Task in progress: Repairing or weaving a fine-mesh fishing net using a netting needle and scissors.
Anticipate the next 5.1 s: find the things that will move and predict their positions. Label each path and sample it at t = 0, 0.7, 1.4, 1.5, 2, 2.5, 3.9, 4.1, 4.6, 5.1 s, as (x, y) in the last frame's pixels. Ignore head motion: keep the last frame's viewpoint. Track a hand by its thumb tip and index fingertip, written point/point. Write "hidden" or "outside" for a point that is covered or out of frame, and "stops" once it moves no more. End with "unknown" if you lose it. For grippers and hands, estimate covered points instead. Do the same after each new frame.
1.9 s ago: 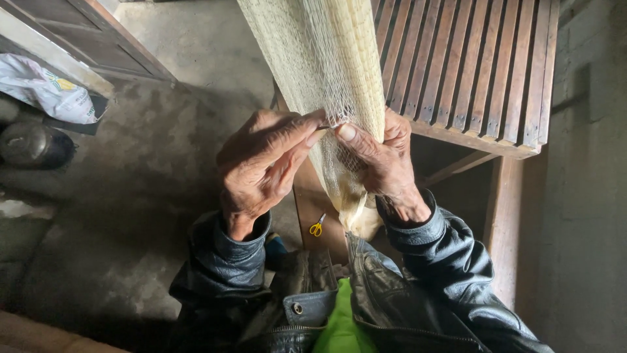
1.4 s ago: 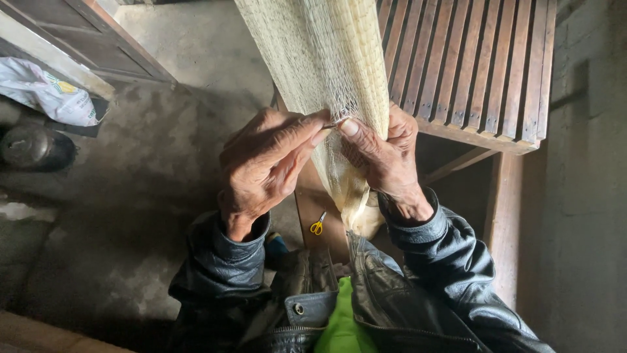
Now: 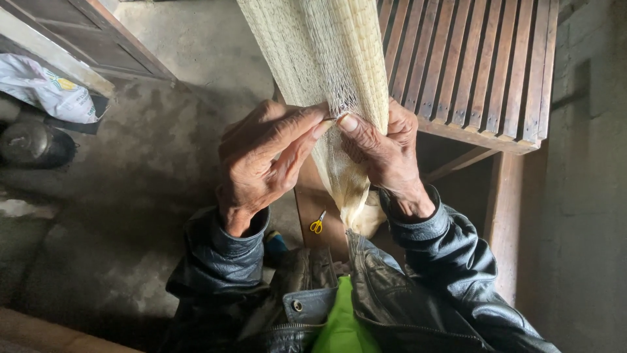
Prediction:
cream fine-mesh fishing net: (331, 83) (330, 84) (327, 85) (327, 85) (327, 88) (331, 88) (343, 88) (333, 86) (341, 85) (347, 86)
netting needle wound with white thread: (325, 120) (315, 127) (305, 134) hidden hidden hidden (246, 131) (249, 145) (275, 145) (232, 169)
left hand: (325, 128)/(322, 108) (234, 229)/(300, 123) (325, 125)/(316, 111) (317, 128)/(310, 109) (336, 131)/(319, 118) (322, 121)/(318, 127) (318, 114)/(317, 102) (262, 175)/(299, 113) (308, 111)/(298, 112) (269, 136)/(263, 136)
right hand: (345, 121)/(341, 109) (344, 122)/(360, 145) (340, 121)/(348, 139) (340, 120)/(353, 144) (340, 121)/(336, 131) (341, 125)/(339, 129) (344, 115)/(366, 147) (340, 116)/(359, 139) (370, 112)/(357, 106) (441, 73)/(441, 71)

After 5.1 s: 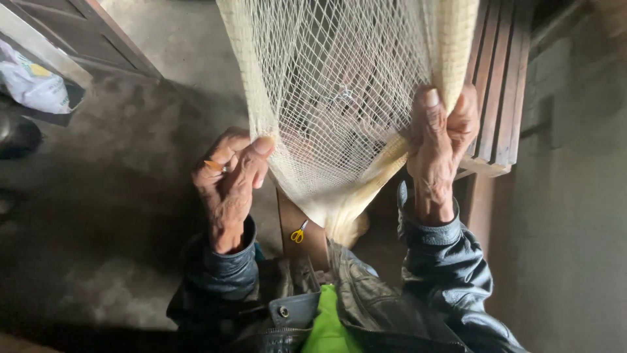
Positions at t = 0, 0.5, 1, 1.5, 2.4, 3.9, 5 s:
cream fine-mesh fishing net: (345, 98) (364, 93) (349, 97) (346, 91) (340, 79) (349, 62) (338, 50)
netting needle wound with white thread: (225, 170) (220, 159) (242, 159) (244, 159) (300, 194) (358, 134) (377, 93)
left hand: (266, 140)/(259, 140) (259, 136)/(256, 140) (282, 144)/(281, 139) (283, 141)/(280, 140) (284, 165)/(310, 176) (353, 138)/(372, 112) (357, 107)/(377, 82)
right hand: (432, 95)/(432, 93) (485, 85)/(496, 84) (404, 114)/(409, 77) (351, 132)/(382, 94) (336, 125)/(362, 96) (434, 112)/(415, 107) (414, 113)/(395, 111)

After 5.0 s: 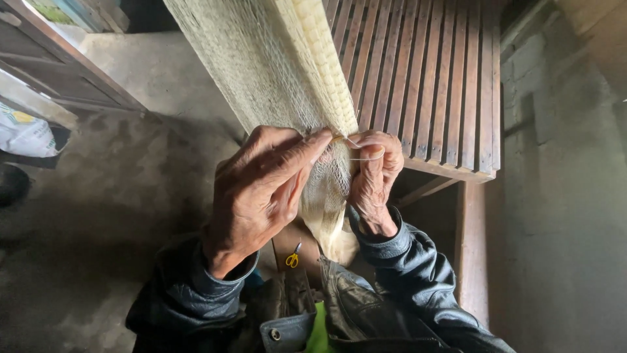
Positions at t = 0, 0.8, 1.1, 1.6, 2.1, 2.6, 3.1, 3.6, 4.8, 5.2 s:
cream fine-mesh fishing net: (294, 93) (305, 107) (300, 106) (319, 115) (313, 96) (312, 89) (306, 81) (293, 70) (251, 90) (239, 76)
netting needle wound with white thread: (328, 142) (324, 148) (322, 161) (351, 165) (331, 142) (331, 130) (324, 129) (323, 133) hidden hidden
left hand: (313, 155)/(324, 135) (302, 157)/(315, 144) (311, 170)/(321, 153) (336, 174)/(349, 155) (346, 138)/(363, 127) (350, 131)/(362, 119) (351, 127)/(365, 119) (365, 142)/(372, 134) (384, 124)/(372, 117) (376, 150)/(385, 121)
right hand: (377, 148)/(360, 146) (381, 155)/(356, 155) (393, 149)/(365, 149) (418, 143)/(406, 131) (431, 151)/(420, 141) (421, 149)/(409, 137) (418, 147)/(408, 138) (387, 145)/(381, 139) (350, 157)/(345, 144) (350, 152)/(340, 137)

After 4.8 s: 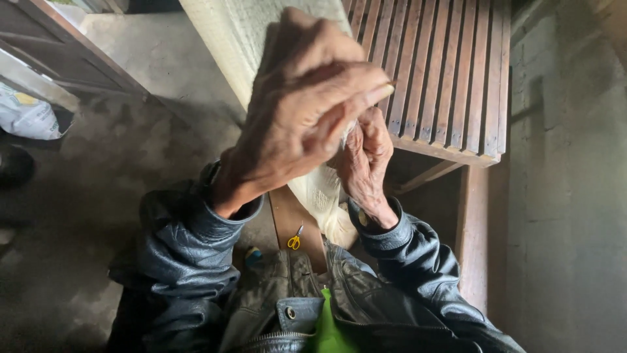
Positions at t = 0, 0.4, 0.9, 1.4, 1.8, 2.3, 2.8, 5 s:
cream fine-mesh fishing net: (250, 59) (237, 44) (299, 111) (299, 81) (296, 88) (305, 115) (304, 114) hidden
netting needle wound with white thread: hidden hidden (224, 76) (252, 126) (222, 117) (166, 103) hidden hidden
left hand: (385, 88)/(373, 80) (376, 111)/(386, 80) (173, 50)/(225, 35) (307, 120)/(299, 108) (321, 135)/(327, 129) (172, 167)/(162, 96) (392, 209)/(397, 185) (303, 225)/(306, 218)
right hand: (350, 129)/(345, 116) (351, 125)/(341, 110) (360, 134)/(355, 115) (344, 141)/(351, 122) (356, 139)/(358, 124) (364, 128)/(360, 121) (363, 133)/(400, 85) unknown

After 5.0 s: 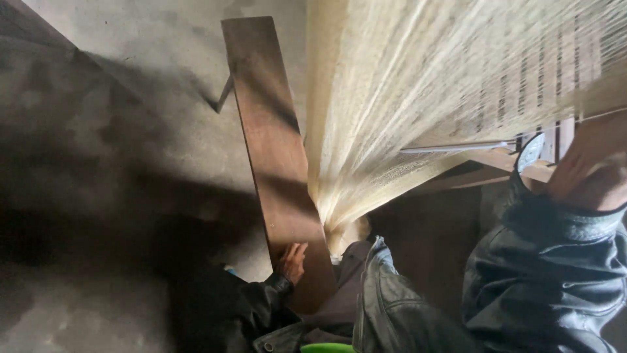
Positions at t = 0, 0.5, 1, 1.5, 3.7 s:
cream fine-mesh fishing net: hidden hidden hidden (456, 200) (450, 238)
netting needle wound with white thread: hidden hidden hidden (511, 209) (555, 286)
small yellow-handled scissors: hidden hidden (301, 258) hidden (343, 273)
left hand: (305, 250)/(309, 241) (307, 256)/(311, 250) (294, 255)/(303, 252) (297, 263)/(300, 241) (332, 282)/(339, 236)

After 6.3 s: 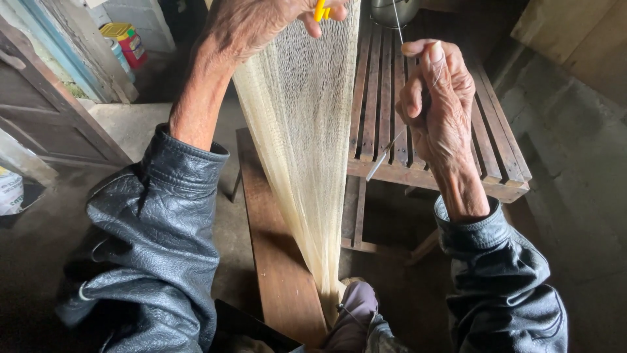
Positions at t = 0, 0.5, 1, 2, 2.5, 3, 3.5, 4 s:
cream fine-mesh fishing net: (302, 123) (299, 127) (301, 122) (302, 122) (286, 207) stops
netting needle wound with white thread: (384, 157) (396, 178) (392, 181) (396, 180) (369, 275) (358, 316) (341, 316) (335, 316)
small yellow-handled scissors: hidden hidden (319, 13) (326, 8) (255, 223) (281, 282) (278, 274) (282, 275)
right hand: (434, 51)/(407, 50) (433, 55)/(407, 54) (430, 60)/(407, 56) (435, 80)/(414, 75) (376, 251)/(365, 252) (343, 307)/(336, 316) (347, 312)/(340, 317) (355, 309)/(349, 312)

